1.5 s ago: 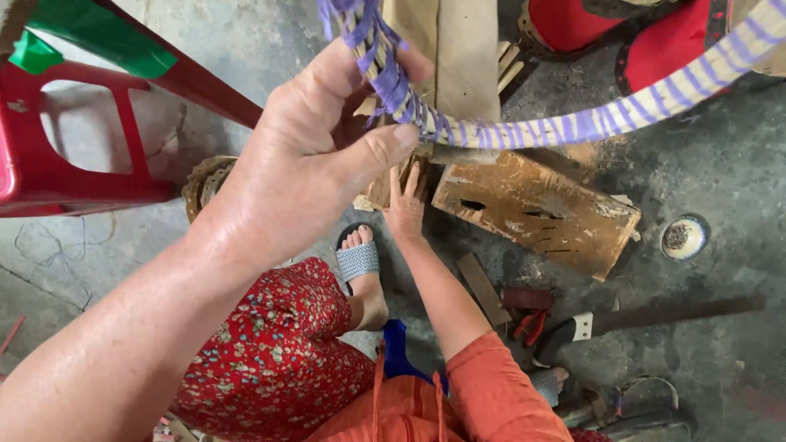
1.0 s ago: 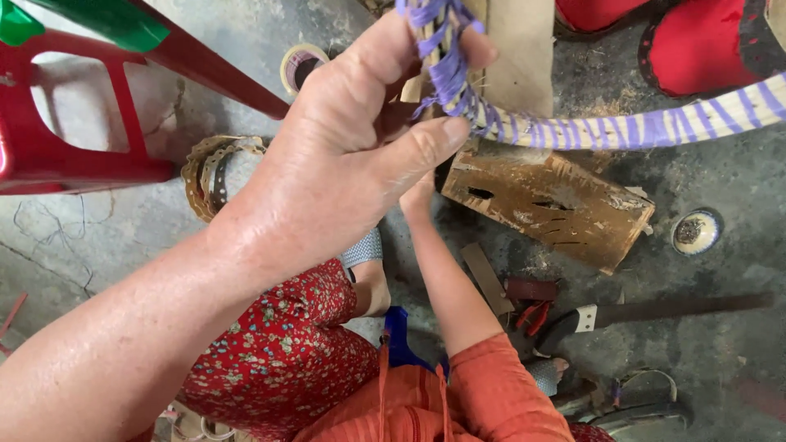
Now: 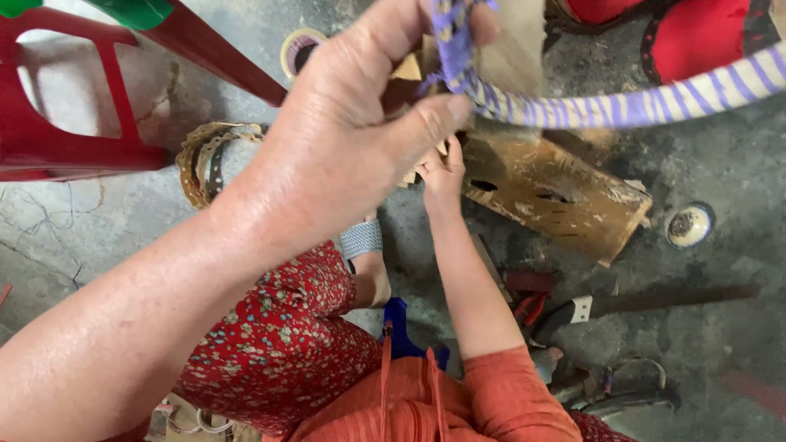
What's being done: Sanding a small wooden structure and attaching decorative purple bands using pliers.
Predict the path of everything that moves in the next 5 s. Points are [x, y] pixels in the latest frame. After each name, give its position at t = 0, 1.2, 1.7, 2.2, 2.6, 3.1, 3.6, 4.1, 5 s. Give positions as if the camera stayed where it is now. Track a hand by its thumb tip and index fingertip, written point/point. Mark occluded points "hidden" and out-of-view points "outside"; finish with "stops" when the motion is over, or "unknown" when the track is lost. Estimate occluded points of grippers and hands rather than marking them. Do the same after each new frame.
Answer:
slatted wooden frame with purple-wrapped hoops: [528, 55] [523, 104] [492, 55] [536, 83] [624, 125] [632, 164] [606, 178] [586, 176] [571, 169]
flat wooden slat: hidden hidden hidden [428, 150] [561, 180] [559, 175] [565, 191] [568, 189] [557, 174]
left hand: [461, 102]/[493, 36] [459, 146]/[500, 96] [424, 136]/[458, 86] [459, 114]/[493, 75] [543, 170]/[568, 151] [541, 212]/[557, 196] [528, 224]/[541, 212] [518, 225]/[532, 214] [505, 211]/[518, 202]
right hand: [431, 150]/[442, 130] [411, 151]/[432, 133] [393, 137]/[403, 119] [451, 167]/[454, 153] [556, 224]/[563, 216] [557, 217]/[560, 210] [559, 231]/[561, 222] [552, 231]/[566, 218] [528, 232]/[559, 217]

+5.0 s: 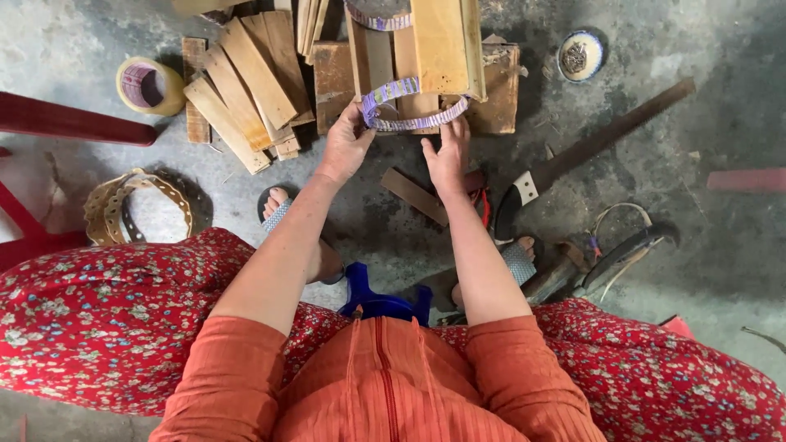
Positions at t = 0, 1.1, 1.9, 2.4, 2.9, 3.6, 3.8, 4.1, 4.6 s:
slatted wooden frame with purple-wrapped hoops: [415, 59] [422, 64] [426, 69] [423, 68] [424, 65] [422, 63] [424, 63] [427, 64] [434, 67]
right hand: [425, 141]/[440, 112] [434, 134]/[456, 113] [438, 132]/[453, 109] [425, 131]/[446, 122] [427, 134]/[445, 111] [452, 127]/[451, 124] [421, 126]/[424, 105] [420, 124]/[418, 111] [419, 126]/[419, 115]

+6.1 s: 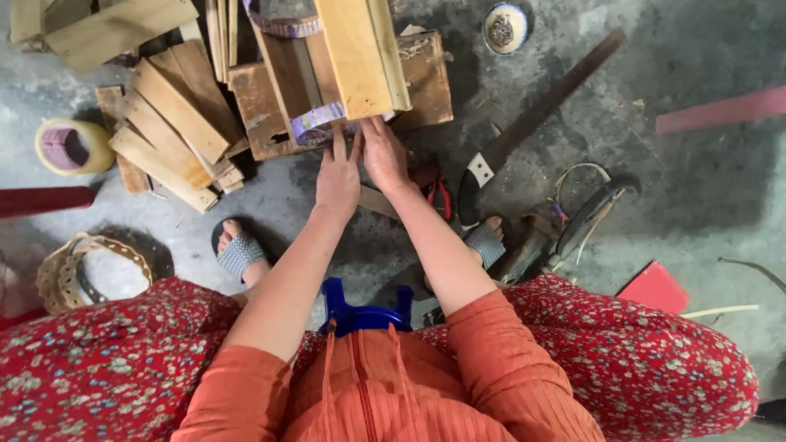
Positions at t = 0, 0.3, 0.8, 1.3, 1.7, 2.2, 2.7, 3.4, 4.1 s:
slatted wooden frame with purple-wrapped hoops: [332, 64] [330, 54] [327, 46] [327, 59] [325, 63] [324, 59] [323, 56] [324, 57] [336, 58]
small metal nail: hidden hidden hidden hidden hidden [507, 36] [516, 32] [519, 30] [394, 139]
left hand: [347, 173]/[359, 130] [345, 171]/[358, 129] [348, 174]/[357, 133] [346, 173]/[355, 140] [342, 177]/[353, 139] [345, 175]/[353, 145] [345, 176]/[352, 151] [345, 178]/[353, 154] [350, 170]/[359, 129]
right hand: [362, 136]/[355, 112] [385, 145]/[374, 141] [508, 77]/[508, 68] [504, 52]/[497, 27] [500, 45]/[507, 39] [514, 31]/[511, 30] [518, 25]/[520, 23] [517, 30]/[519, 20] [400, 144]/[394, 136]

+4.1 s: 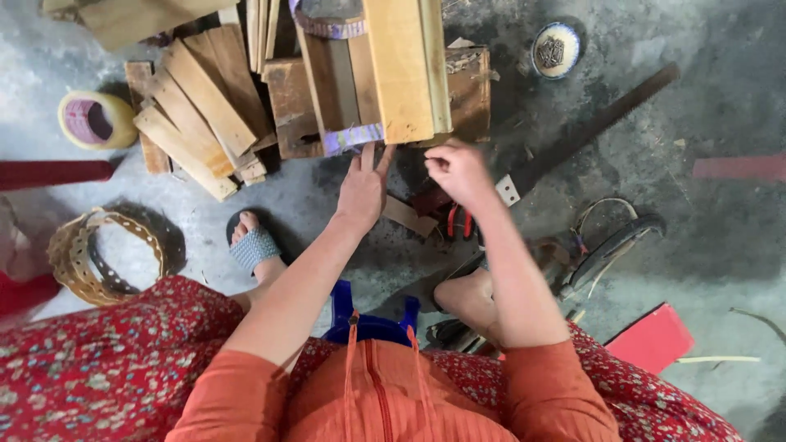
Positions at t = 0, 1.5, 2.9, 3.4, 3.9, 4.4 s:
slatted wooden frame with purple-wrapped hoops: [377, 68] [373, 85] [383, 89] stops
small metal nail: [425, 158] [409, 156] hidden hidden hidden hidden
left hand: [375, 183]/[391, 144] [366, 189]/[381, 154] [370, 179]/[374, 169] [370, 177]/[383, 153] [374, 172]/[382, 148] [377, 171]/[384, 146]
right hand: [430, 164]/[426, 156] [417, 160]/[412, 152] [391, 147]/[393, 132] [398, 145]/[395, 132] [400, 141]/[391, 138] [393, 136]/[390, 142]

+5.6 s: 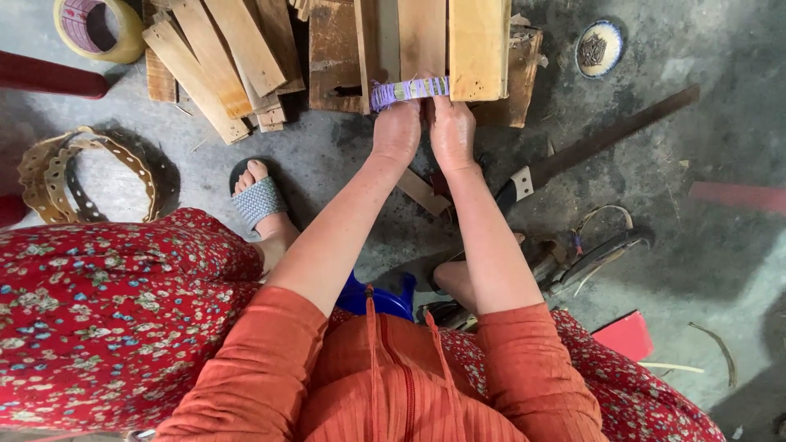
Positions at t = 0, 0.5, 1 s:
left hand: [419, 105]/[417, 116] [416, 101]/[415, 112] [411, 91]/[411, 102]

